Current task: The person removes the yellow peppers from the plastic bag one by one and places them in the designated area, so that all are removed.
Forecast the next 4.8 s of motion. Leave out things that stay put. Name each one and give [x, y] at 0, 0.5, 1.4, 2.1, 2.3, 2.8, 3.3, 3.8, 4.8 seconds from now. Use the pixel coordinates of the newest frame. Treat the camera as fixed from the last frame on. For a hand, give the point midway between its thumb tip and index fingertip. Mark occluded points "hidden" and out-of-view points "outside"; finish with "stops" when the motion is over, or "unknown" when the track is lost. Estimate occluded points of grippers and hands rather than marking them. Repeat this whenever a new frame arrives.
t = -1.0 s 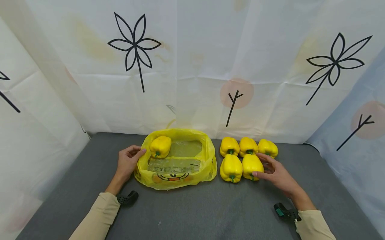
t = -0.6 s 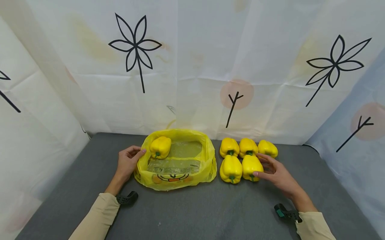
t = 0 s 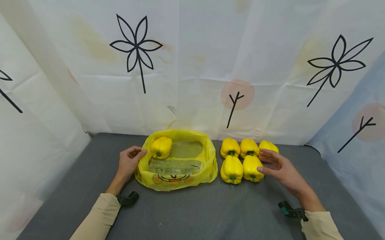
right hand: [259, 158] [255, 152] [231, 144] [218, 138] [214, 136] [206, 131] [195, 128] [182, 128] [165, 135]

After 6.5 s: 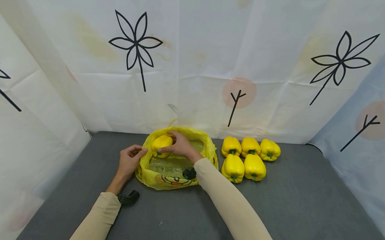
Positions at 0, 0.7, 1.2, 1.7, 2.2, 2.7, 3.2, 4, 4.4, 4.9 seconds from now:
yellow bell pepper: [162, 146] [163, 146] [164, 145] [164, 142] [163, 141] [166, 141] [172, 144] [184, 150] [193, 152] [208, 157]
right hand: [161, 141] [161, 144] [163, 142] [163, 139] [162, 138] [165, 138] [171, 143] [184, 149] [192, 151] [209, 155]

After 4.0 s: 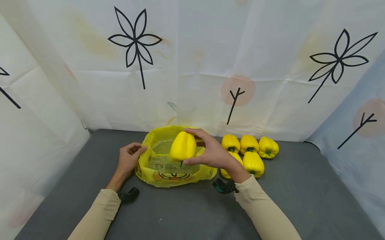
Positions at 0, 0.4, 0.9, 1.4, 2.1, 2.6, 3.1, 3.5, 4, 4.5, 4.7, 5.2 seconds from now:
yellow bell pepper: [183, 147] [192, 150] [207, 154] [222, 154] [237, 155] [251, 157] [264, 157] [274, 157] [284, 159] [283, 164] [281, 166] [277, 168]
right hand: [183, 146] [191, 148] [208, 153] [223, 153] [238, 153] [252, 156] [266, 155] [275, 154] [287, 156] [286, 160] [284, 161] [280, 164]

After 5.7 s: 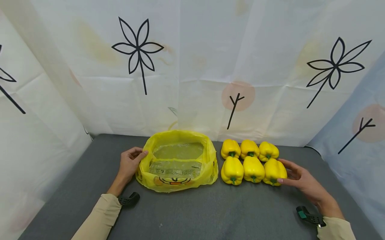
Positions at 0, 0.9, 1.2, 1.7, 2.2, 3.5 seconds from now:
left hand: [145, 152] [145, 152] [145, 152] [142, 149] [134, 142] [130, 142]
right hand: [278, 169] [278, 169] [278, 169] [293, 159] [292, 153] [293, 154]

